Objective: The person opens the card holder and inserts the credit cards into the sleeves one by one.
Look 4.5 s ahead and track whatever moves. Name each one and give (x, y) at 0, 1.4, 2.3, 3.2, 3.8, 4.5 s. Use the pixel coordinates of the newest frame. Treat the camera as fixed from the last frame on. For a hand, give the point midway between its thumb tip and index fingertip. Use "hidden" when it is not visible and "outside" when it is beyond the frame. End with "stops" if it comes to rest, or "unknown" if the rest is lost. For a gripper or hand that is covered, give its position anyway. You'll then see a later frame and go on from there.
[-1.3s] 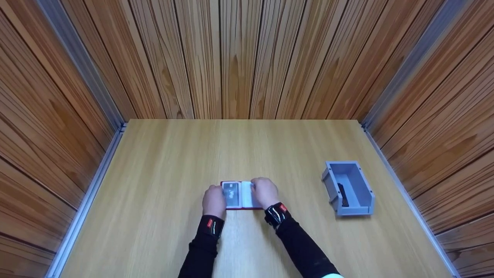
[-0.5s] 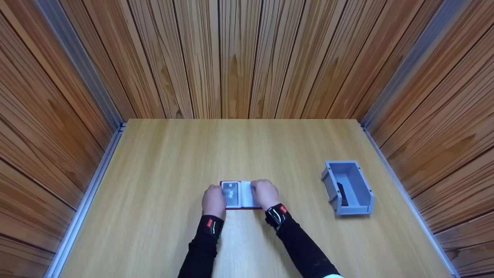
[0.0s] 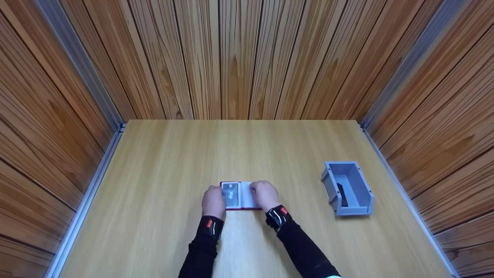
right hand: (256, 190) (255, 190) (243, 188) (241, 195) (241, 194) unknown

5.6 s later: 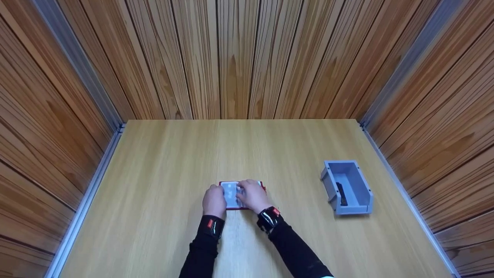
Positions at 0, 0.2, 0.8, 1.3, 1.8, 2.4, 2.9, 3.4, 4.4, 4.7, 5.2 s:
right hand: (242, 191) (246, 189) (271, 180) (292, 175) (321, 172) (349, 179) (348, 189) (349, 193) stops

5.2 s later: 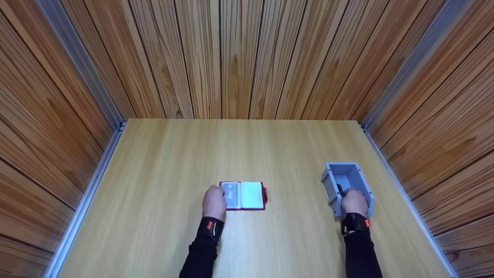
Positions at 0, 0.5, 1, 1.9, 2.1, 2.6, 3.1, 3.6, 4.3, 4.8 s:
black credit card: (343, 194) (343, 193) (344, 192) (355, 182) (356, 179) (349, 171) (338, 168) (317, 169) (297, 173) (278, 176)
right hand: (349, 195) (348, 191) (351, 190) (369, 180) (370, 176) (363, 168) (352, 164) (330, 165) (308, 169) (289, 174)

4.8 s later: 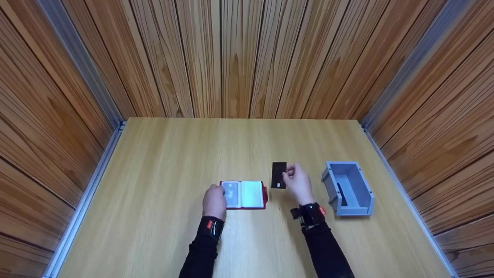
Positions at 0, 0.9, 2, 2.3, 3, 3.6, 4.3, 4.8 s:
black credit card: (279, 175) (255, 185) (246, 190) (245, 190) (244, 193) (243, 194) (240, 193) (238, 193)
right hand: (290, 173) (265, 182) (256, 186) (256, 187) (255, 190) (254, 190) (250, 190) (249, 190)

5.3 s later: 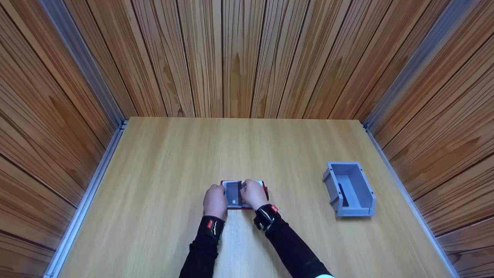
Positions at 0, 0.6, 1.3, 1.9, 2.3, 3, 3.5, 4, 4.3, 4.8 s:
right hand: (247, 189) (244, 190) (246, 189) (257, 184) (258, 185) (259, 187) (260, 188) (259, 190) (254, 191) (246, 190)

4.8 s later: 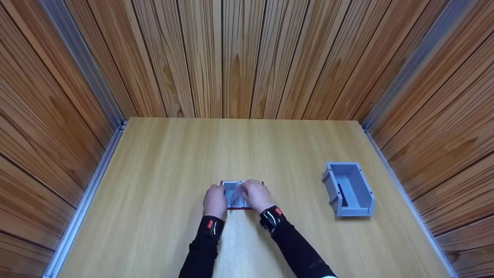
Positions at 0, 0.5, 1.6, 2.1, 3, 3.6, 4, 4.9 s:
right hand: (246, 190) (241, 191) (239, 190) (239, 189) (240, 188) (247, 186) (267, 182) (297, 178)

